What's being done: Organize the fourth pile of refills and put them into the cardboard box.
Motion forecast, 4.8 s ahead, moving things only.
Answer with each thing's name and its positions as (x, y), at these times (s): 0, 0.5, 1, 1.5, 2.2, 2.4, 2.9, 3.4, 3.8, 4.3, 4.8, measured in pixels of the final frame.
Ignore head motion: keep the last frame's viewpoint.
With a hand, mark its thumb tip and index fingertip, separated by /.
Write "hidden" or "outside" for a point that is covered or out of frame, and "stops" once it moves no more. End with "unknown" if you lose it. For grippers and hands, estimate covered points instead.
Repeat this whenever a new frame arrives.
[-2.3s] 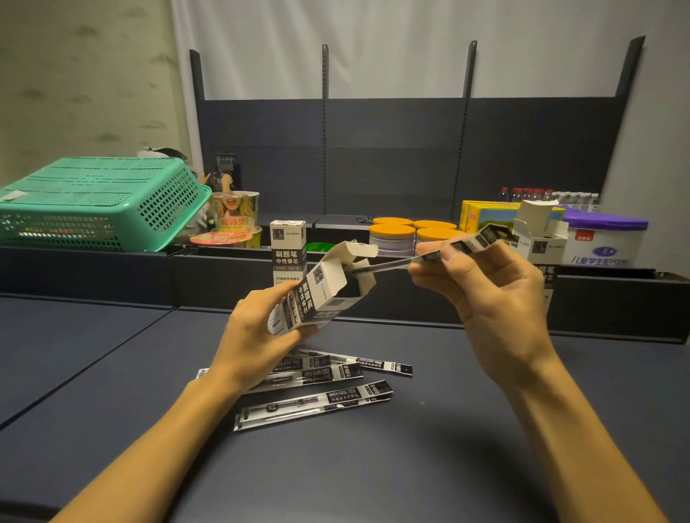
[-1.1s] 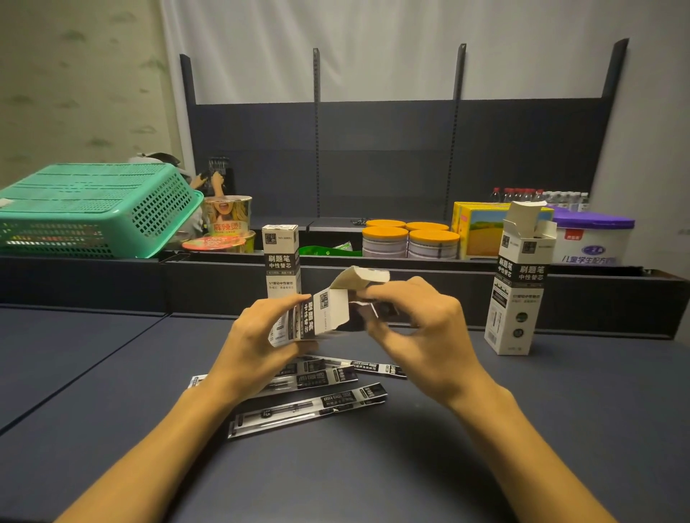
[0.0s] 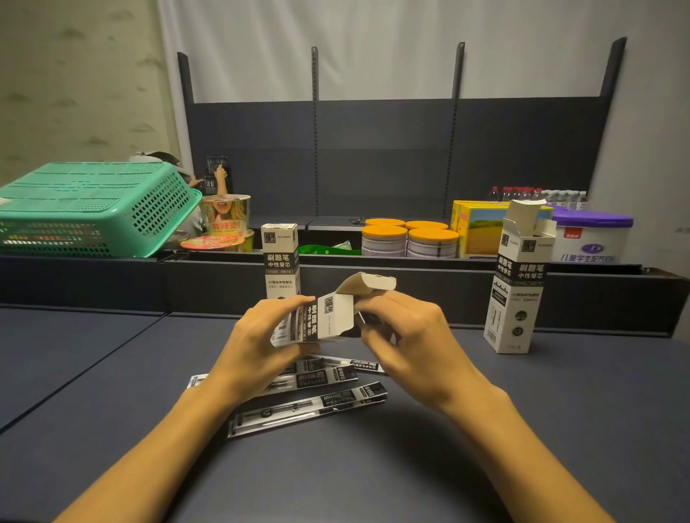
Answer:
white and black cardboard refill box: (318, 317) (323, 328) (327, 336) (323, 325) (318, 315) (320, 318) (320, 321) (319, 318) (312, 302) (314, 304) (310, 299)
pen refill in black and clear sleeve: (308, 407) (308, 407) (308, 407) (308, 407) (308, 407) (308, 407) (308, 407) (308, 407) (308, 407) (308, 401) (373, 316)
left hand: (314, 348)/(311, 294) (317, 354)/(319, 301) (317, 358)/(323, 306) (317, 352)/(318, 297) (310, 344)/(308, 290) (310, 347)/(310, 292) (315, 350)/(315, 295) (316, 345)/(311, 292) (306, 334)/(294, 284) (307, 336)/(295, 286) (308, 330)/(292, 279)
right hand: (362, 324)/(351, 312) (355, 332)/(338, 314) (356, 344)/(340, 335) (356, 336)/(345, 311) (370, 312)/(359, 291) (366, 313)/(359, 300) (365, 315)/(353, 305) (367, 316)/(348, 300) (369, 327)/(361, 323) (352, 396)/(359, 383) (392, 288)/(392, 284)

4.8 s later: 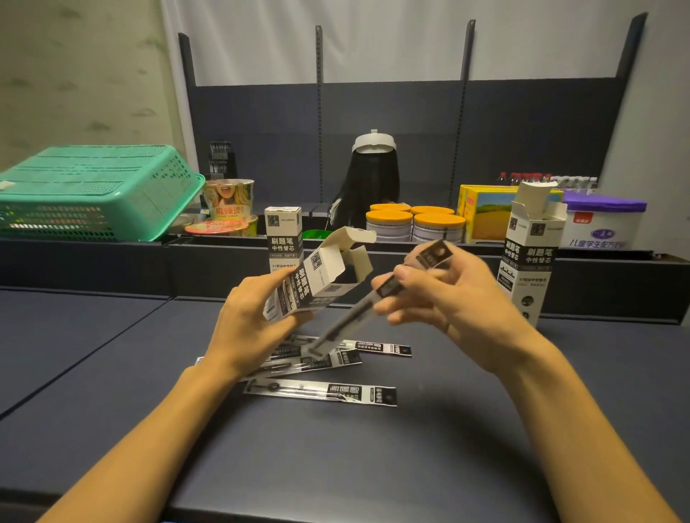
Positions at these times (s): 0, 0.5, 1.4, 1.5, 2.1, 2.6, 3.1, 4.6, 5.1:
white and black cardboard refill box: (314, 283) (313, 280) (320, 290) (319, 288) (320, 291) (320, 294) (322, 302) (324, 306) (326, 309)
pen refill in black and clear sleeve: (377, 297) (441, 233) (407, 253) (415, 248) (391, 263) (382, 276) (374, 299) hidden hidden
left hand: (312, 313)/(296, 263) (312, 312)/(295, 261) (311, 324)/(304, 267) (310, 322)/(303, 266) (310, 323)/(307, 268) (307, 325)/(309, 270) (319, 332)/(318, 276) (322, 335)/(322, 281) (321, 336)/(322, 281)
right hand: (397, 269)/(397, 266) (450, 231)/(442, 221) (406, 256)/(407, 250) (416, 250)/(418, 245) (390, 266)/(389, 251) (375, 283)/(374, 271) (367, 307)/(355, 290) (367, 315)/(345, 304) (363, 322)/(343, 292)

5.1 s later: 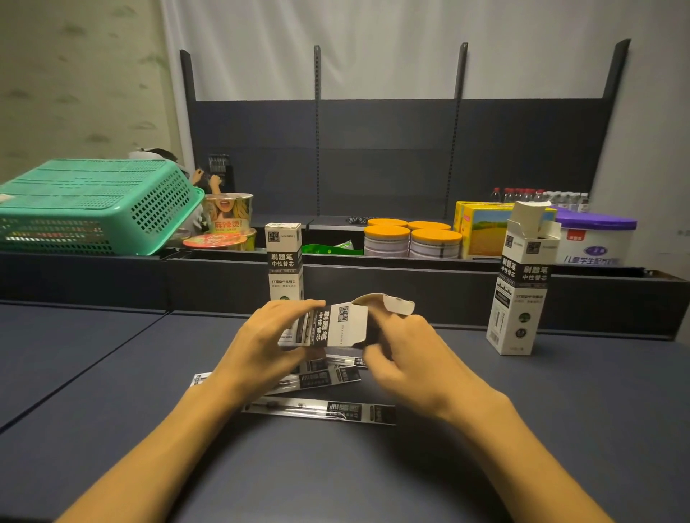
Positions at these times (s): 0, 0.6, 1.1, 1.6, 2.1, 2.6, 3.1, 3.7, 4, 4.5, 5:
white and black cardboard refill box: (326, 326) (317, 302) (317, 302) (315, 297) (313, 299) (317, 300) (319, 301) (325, 313) (322, 312) (325, 317) (328, 323)
pen refill in black and clear sleeve: (319, 410) (319, 410) (320, 409) (366, 329) (435, 262) (426, 262) (391, 280) (382, 319) (376, 308) hidden hidden
left hand: (320, 352)/(322, 298) (313, 337)/(301, 282) (315, 337)/(299, 284) (312, 333)/(297, 280) (311, 332)/(296, 279) (314, 335)/(298, 281) (318, 336)/(304, 279) (324, 345)/(314, 287) (319, 343)/(312, 284) (320, 346)/(319, 290) (322, 351)/(321, 296)
right hand: (363, 339)/(344, 309) (365, 363)/(363, 363) (364, 424)/(377, 406) (388, 294)/(385, 300) (480, 232)/(473, 232) (459, 241)/(449, 242) (392, 289)/(393, 267) (375, 319)/(371, 305) (376, 307)/(371, 297) (376, 322)/(355, 314) (376, 337)/(341, 315)

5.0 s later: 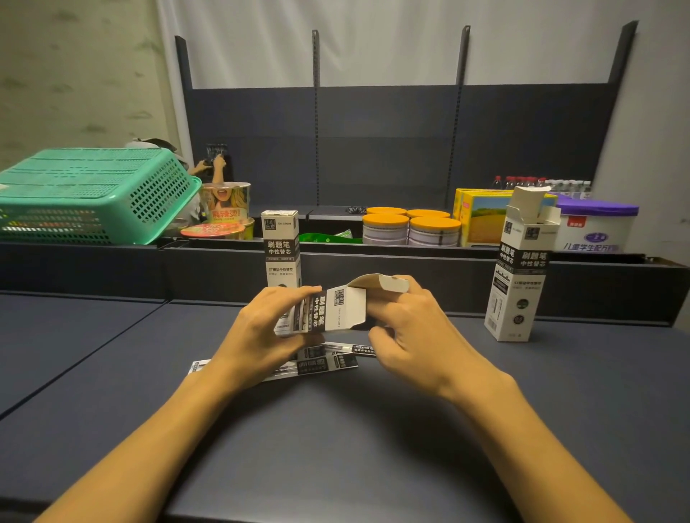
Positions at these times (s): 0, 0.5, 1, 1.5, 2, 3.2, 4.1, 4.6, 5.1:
white and black cardboard refill box: (325, 310) (323, 308) (329, 316) (321, 300) (314, 285) (314, 278) (315, 285) (321, 291) (323, 303)
pen refill in black and clear sleeve: (348, 348) (348, 348) (348, 348) (348, 348) (348, 348) (367, 313) (443, 240) (390, 269) (381, 300)
left hand: (320, 338)/(318, 283) (318, 337)/(316, 282) (320, 340)/(323, 287) (314, 327)/(310, 275) (311, 324)/(296, 269) (308, 320)/(293, 266) (313, 321)/(295, 267) (313, 325)/(303, 270) (319, 331)/(311, 276)
right hand: (372, 323)/(338, 302) (372, 322)/(336, 309) (365, 331)/(341, 325) (370, 316)/(345, 286) (392, 301)/(383, 290) (384, 288)/(382, 291) (458, 234)/(447, 229) (389, 276)/(383, 261) (374, 300)/(365, 280)

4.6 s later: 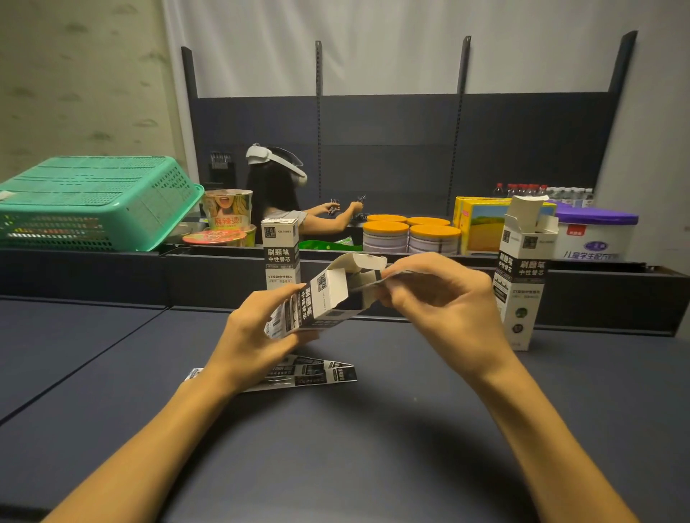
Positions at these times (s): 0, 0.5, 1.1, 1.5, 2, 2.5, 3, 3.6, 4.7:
white and black cardboard refill box: (319, 299) (321, 311) (323, 314) (318, 311) (317, 311) (321, 319) (327, 325) (318, 302) (325, 315)
pen refill in black and clear sleeve: (386, 278) (378, 309) (377, 314) (372, 311) (367, 313) hidden hidden hidden hidden
left hand: (311, 333)/(301, 278) (316, 339)/(310, 284) (316, 343)/(312, 289) (312, 339)/(309, 286) (316, 340)/(310, 285) (314, 345)/(314, 290) (319, 347)/(320, 297) (313, 335)/(306, 278) (317, 341)/(314, 288)
right hand: (386, 285)/(380, 270) (372, 309)/(362, 288) (365, 318)/(354, 297) (365, 314)/(360, 301) (365, 320)/(357, 305) (364, 324)/(339, 307) (360, 348)/(334, 320) (368, 309)/(352, 280) (356, 342)/(329, 305)

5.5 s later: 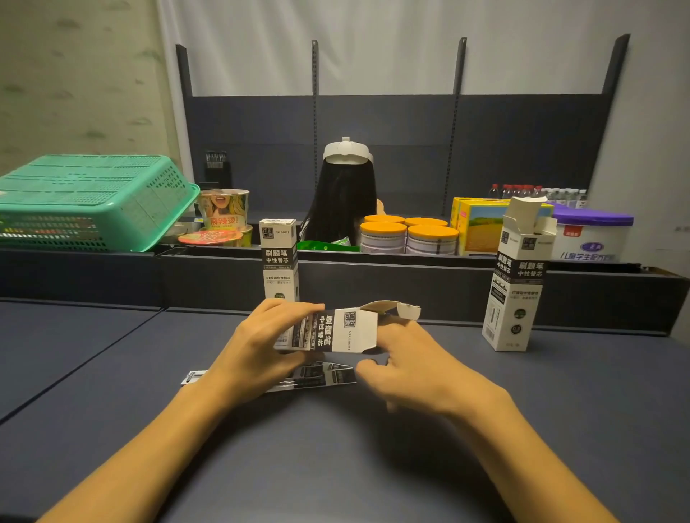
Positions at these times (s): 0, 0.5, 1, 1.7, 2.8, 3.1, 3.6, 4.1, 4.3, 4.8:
white and black cardboard refill box: (329, 330) (321, 311) (327, 291) (355, 314) (351, 321) (351, 320) (355, 321) (356, 322) (355, 320) (364, 304)
left hand: (317, 352)/(320, 298) (316, 339)/(311, 284) (328, 325)/(310, 271) (361, 327)/(356, 283) (356, 270)/(344, 236) (359, 273)/(340, 228) (361, 272)/(353, 234) (360, 273)/(352, 242) (366, 298)/(345, 242) (366, 333)/(354, 307)
right hand: (353, 357)/(330, 319) (351, 340)/(334, 298) (382, 284)/(384, 247) (373, 264)/(373, 243) (369, 253)/(383, 221) (374, 244)/(369, 237) (383, 255)/(372, 241) (381, 264)/(366, 253) (384, 266)/(374, 236) (432, 332)/(428, 306)

